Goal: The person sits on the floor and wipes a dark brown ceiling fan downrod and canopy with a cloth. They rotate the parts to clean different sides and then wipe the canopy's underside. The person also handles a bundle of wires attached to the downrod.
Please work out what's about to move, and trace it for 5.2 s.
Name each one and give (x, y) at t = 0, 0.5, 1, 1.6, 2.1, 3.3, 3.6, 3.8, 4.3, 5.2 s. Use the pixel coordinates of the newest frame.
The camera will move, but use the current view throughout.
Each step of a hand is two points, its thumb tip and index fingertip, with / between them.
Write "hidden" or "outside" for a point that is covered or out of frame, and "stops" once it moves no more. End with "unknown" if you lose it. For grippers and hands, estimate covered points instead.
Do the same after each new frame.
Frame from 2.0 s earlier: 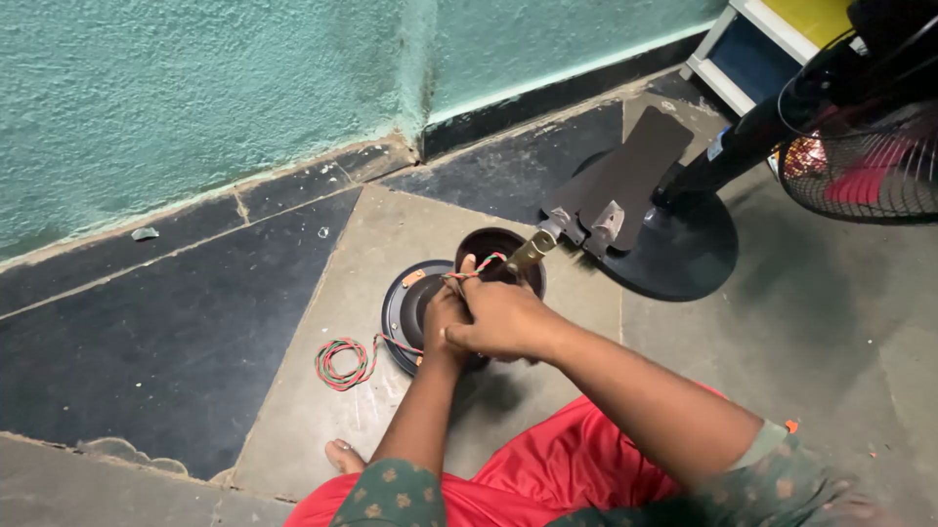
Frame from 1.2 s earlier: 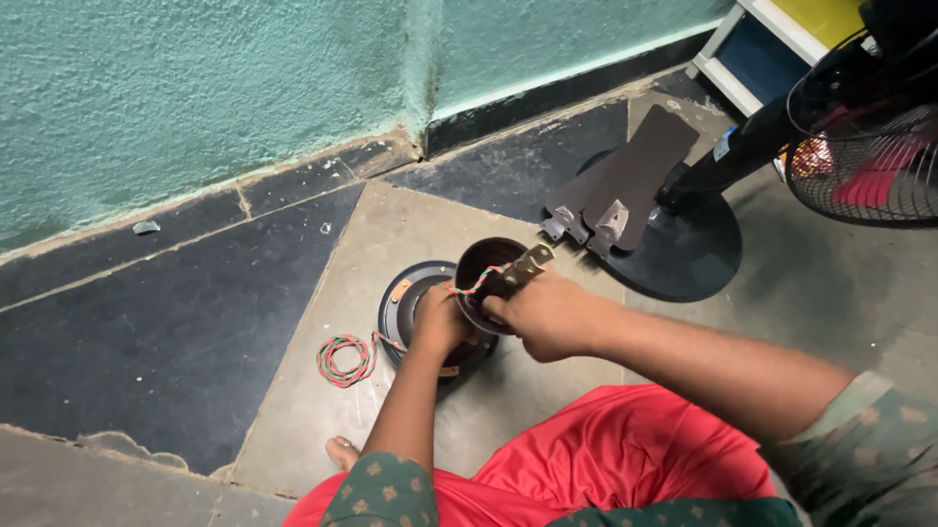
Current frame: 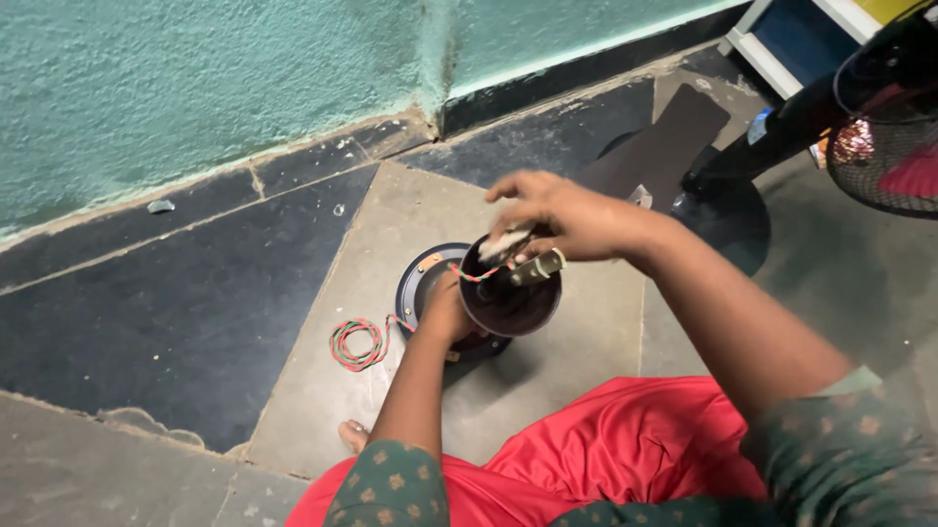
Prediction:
dark brown ceiling fan motor with downrod and canopies: (484, 297) (485, 312) (484, 302) (477, 293) (463, 300) (457, 280) (469, 297) (462, 323) (477, 315) (514, 283)
patterned cleaning cloth: (504, 243) (481, 293) (483, 278) (597, 288) (583, 286) (552, 303) (494, 331) (493, 337) (491, 352) (519, 323)
left hand: (492, 294)/(490, 295) (490, 313)/(488, 302) (499, 309)/(492, 291) (482, 319)/(478, 299) (468, 333)/(465, 280) (459, 326)/(423, 272) (464, 339)/(434, 286) (439, 327)/(427, 317) (397, 303)/(393, 323) (453, 304)/(462, 329)
right hand: (524, 262)/(491, 237) (472, 267)/(394, 276) (475, 243)/(411, 221) (603, 263)/(586, 253) (587, 257)/(580, 265) (558, 273)/(552, 261) (492, 306)/(487, 287) (481, 344)/(472, 314) (491, 319)/(486, 293) (530, 293)/(531, 278)

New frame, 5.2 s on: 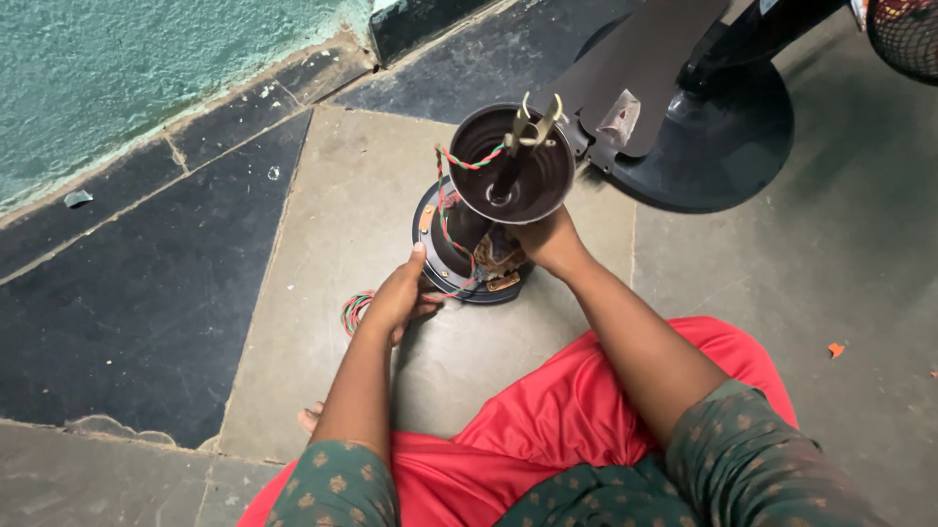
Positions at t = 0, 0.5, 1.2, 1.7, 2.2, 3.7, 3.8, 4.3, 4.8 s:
dark brown ceiling fan motor with downrod and canopies: (490, 209) (493, 201) (472, 211) (479, 222) (474, 217) (486, 222) (479, 221) stops
patterned cleaning cloth: (498, 258) (507, 255) (501, 231) (517, 219) (532, 208) hidden (510, 237) stops
coil of red and green twisted wire: (359, 312) (375, 306) stops
left hand: (418, 246)/(440, 266) (361, 245)/(354, 238) (480, 276)/(453, 214) (479, 292)/(451, 224) (475, 297)/(441, 229) (504, 264)/(481, 225) (501, 263)/(476, 219) (494, 261)/(470, 227) (494, 261)/(479, 233)
right hand: (508, 220)/(508, 201) (501, 215)/(505, 202) (505, 242)/(489, 203) (503, 255)/(496, 211) (515, 250)/(518, 238) (508, 233)/(502, 208) (504, 238)/(496, 211) stops

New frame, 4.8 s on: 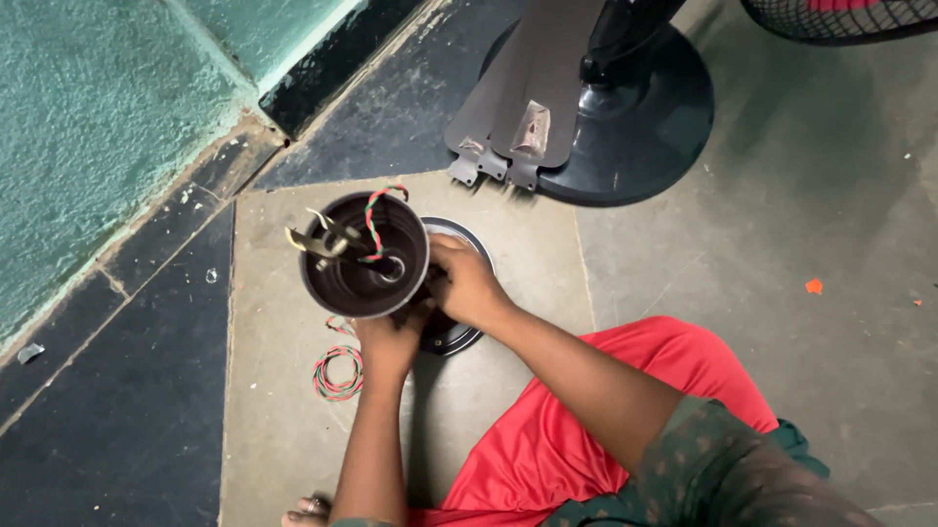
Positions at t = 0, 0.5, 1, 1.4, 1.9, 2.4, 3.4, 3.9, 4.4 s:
dark brown ceiling fan motor with downrod and canopies: (400, 272) (395, 269) (412, 270) (409, 268) (408, 270) (406, 269) (399, 254) stops
patterned cleaning cloth: (435, 277) (431, 275) hidden hidden hidden hidden (444, 268) (470, 238) (463, 321)
left hand: (431, 303)/(411, 278) (428, 301)/(400, 271) (439, 300)/(398, 270) (414, 310)/(386, 279) (412, 303)/(400, 267) (415, 301)/(408, 272) (417, 300)/(387, 279) (440, 306)/(381, 260) (440, 298)/(378, 263)
right hand: (438, 280)/(415, 252) (430, 276)/(412, 250) (461, 270)/(447, 242) (455, 265)/(435, 243) (448, 275)/(427, 251) (432, 296)/(423, 262) (442, 330)/(444, 314) (480, 245)/(470, 214) (450, 364)/(454, 352)

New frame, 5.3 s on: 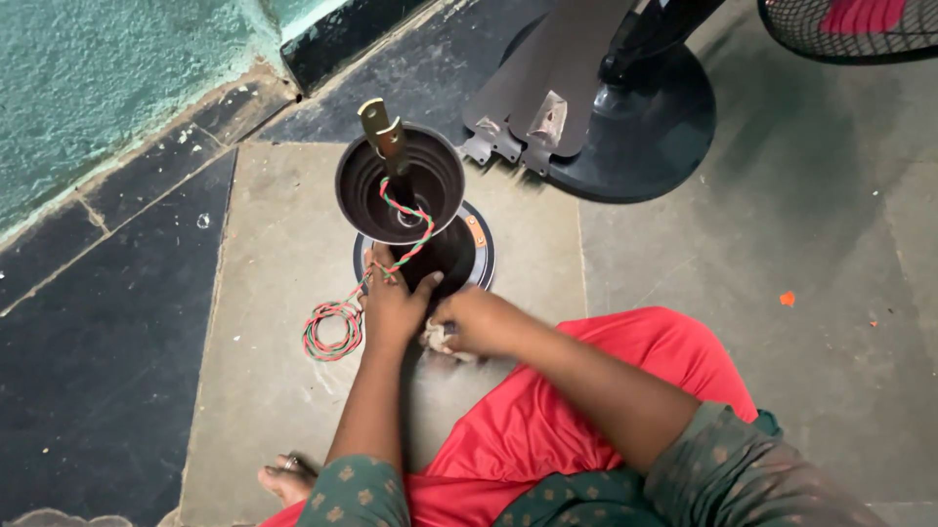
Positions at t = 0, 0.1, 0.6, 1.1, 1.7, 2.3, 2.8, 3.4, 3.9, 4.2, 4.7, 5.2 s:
dark brown ceiling fan motor with downrod and canopies: (413, 227) (412, 226) (428, 232) (427, 219) (449, 186) (452, 172) (452, 191) (439, 187) (447, 196) (432, 186) (419, 180) (419, 186)
patterned cleaning cloth: (444, 341) (457, 318) hidden hidden (424, 300) (399, 301) (378, 303) (485, 214) (378, 218) (393, 169) (482, 222) (458, 274)
left hand: (441, 275)/(385, 229) (440, 276)/(385, 229) (438, 279)/(392, 228) (439, 278)/(389, 221) (360, 259)/(332, 240) (379, 272)/(383, 256) (376, 269)/(373, 248) (370, 266)/(368, 252) (389, 265)/(371, 246) (388, 266)/(370, 249) (381, 262)/(360, 249) (381, 266)/(360, 254)
right hand: (452, 335)/(444, 321) (464, 301)/(452, 283) (456, 216)/(455, 188) (475, 223)/(463, 210) (435, 329)/(421, 318) (364, 222)/(363, 212) (396, 322)/(382, 306) (510, 220)/(486, 211) (379, 219)/(368, 217) (409, 178)/(399, 173) (470, 241)/(474, 232) (462, 277)/(455, 263)

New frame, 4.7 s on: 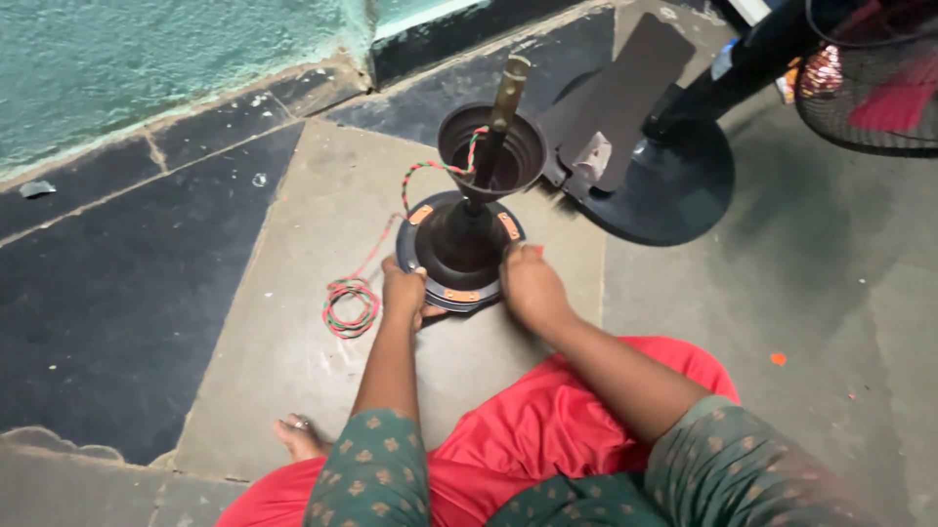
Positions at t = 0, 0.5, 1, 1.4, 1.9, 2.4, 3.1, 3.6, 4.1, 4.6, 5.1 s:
dark brown ceiling fan motor with downrod and canopies: (475, 203) (472, 209) (480, 211) (477, 212) (472, 214) (474, 214) (465, 232) (470, 239) (477, 236) (465, 239) (461, 247)
patterned cleaning cloth: (525, 252) (496, 293) (459, 285) (488, 294) (535, 263) (513, 251) (525, 241) (528, 244) (532, 246) (509, 277) (515, 284)
left hand: (423, 268)/(403, 253) (422, 272)/(402, 258) (423, 273)/(406, 263) (423, 274)/(404, 264) (422, 274)/(408, 266) (423, 276)/(406, 264) (416, 264)/(392, 258) (453, 286)/(416, 241) (476, 284)/(437, 226) (487, 287)/(447, 238) (487, 289)/(465, 257)
right hand: (510, 266)/(514, 260) (500, 296)/(495, 282) (463, 311)/(459, 304) (508, 295)/(494, 288) (561, 263)/(557, 263) (509, 279)/(511, 271) (527, 243)/(524, 229) (505, 275)/(503, 264) (519, 234)/(519, 208) (504, 256)/(494, 245) (501, 285)/(497, 242)

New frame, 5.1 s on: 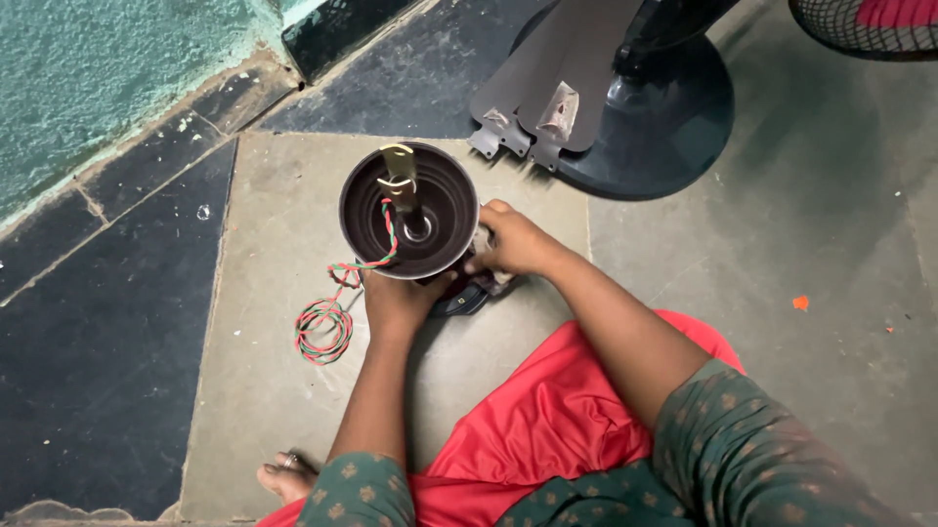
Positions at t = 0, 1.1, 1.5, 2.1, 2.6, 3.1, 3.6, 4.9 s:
dark brown ceiling fan motor with downrod and canopies: (419, 236) (413, 213) (414, 214) (407, 210) (414, 211) stops
patterned cleaning cloth: (490, 263) (475, 247) (474, 257) (476, 260) (479, 266) (486, 263) (487, 263) (468, 237)
left hand: (454, 280)/(424, 248) (450, 260)/(381, 216) (446, 263)/(393, 231) (442, 260)/(391, 230) (424, 261)/(392, 225) (430, 290)/(390, 222) (431, 282)/(393, 220) (420, 261)/(396, 229)
right hand: (473, 268)/(462, 219) (456, 267)/(450, 196) (444, 278)/(448, 203) (443, 278)/(443, 200) (446, 277)/(445, 204) (458, 271)/(438, 210) (458, 267)/(442, 210) (461, 271)/(456, 218)

